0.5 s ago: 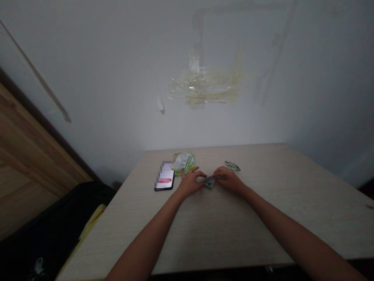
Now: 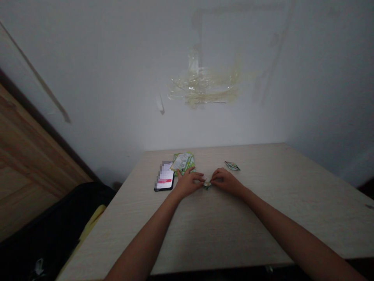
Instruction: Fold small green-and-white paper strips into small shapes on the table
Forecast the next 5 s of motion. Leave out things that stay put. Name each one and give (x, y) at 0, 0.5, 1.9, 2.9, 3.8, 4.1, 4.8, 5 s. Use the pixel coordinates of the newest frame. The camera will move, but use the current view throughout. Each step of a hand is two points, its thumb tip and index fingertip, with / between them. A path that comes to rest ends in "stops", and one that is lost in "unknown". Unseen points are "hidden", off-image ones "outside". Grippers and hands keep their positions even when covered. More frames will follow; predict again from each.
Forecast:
left hand: (203, 184)/(205, 182) (203, 185)/(203, 180) (204, 178)/(203, 178) (203, 176)/(204, 177) (206, 181)/(206, 177) (206, 182)/(206, 179) (209, 185)/(206, 179) (209, 184)/(206, 179)
right hand: (212, 182)/(211, 183) (210, 184)/(209, 179) (213, 175)/(212, 176) (209, 179)/(209, 180) (213, 177)/(212, 176) (212, 179)/(212, 178) stops

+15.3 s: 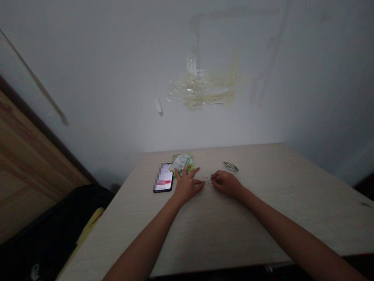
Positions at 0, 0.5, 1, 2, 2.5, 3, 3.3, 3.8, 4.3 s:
right hand: (214, 182)/(212, 185) (213, 184)/(210, 184) (213, 183)/(210, 184) (211, 183)/(207, 183) (210, 181)/(210, 182) (210, 182)/(208, 180) (212, 180)/(211, 181) (210, 178)/(211, 177) (210, 177)/(211, 177)

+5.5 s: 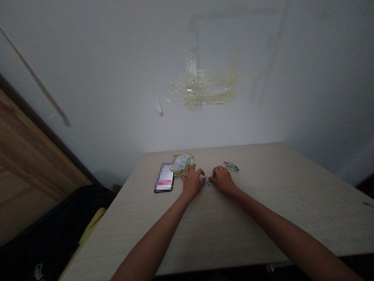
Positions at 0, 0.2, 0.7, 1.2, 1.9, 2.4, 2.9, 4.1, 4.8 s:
right hand: (210, 178)/(213, 176) (210, 178)/(213, 176) (211, 179)/(210, 178) (212, 179)/(209, 177) (211, 180)/(210, 179) (213, 177)/(212, 176) (213, 177)/(211, 175) (210, 184)/(207, 186) (210, 184)/(208, 186)

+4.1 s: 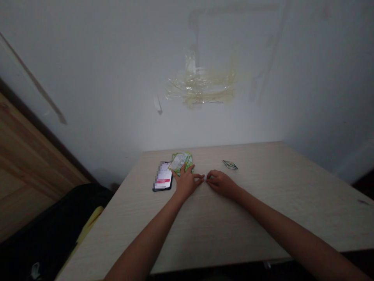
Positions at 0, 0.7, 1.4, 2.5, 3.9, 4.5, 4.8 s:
right hand: (208, 183)/(206, 184) (209, 183)/(206, 185) (210, 180)/(208, 175) (212, 173)/(213, 174) (214, 179)/(208, 178) (212, 180)/(209, 180) (212, 178)/(211, 179)

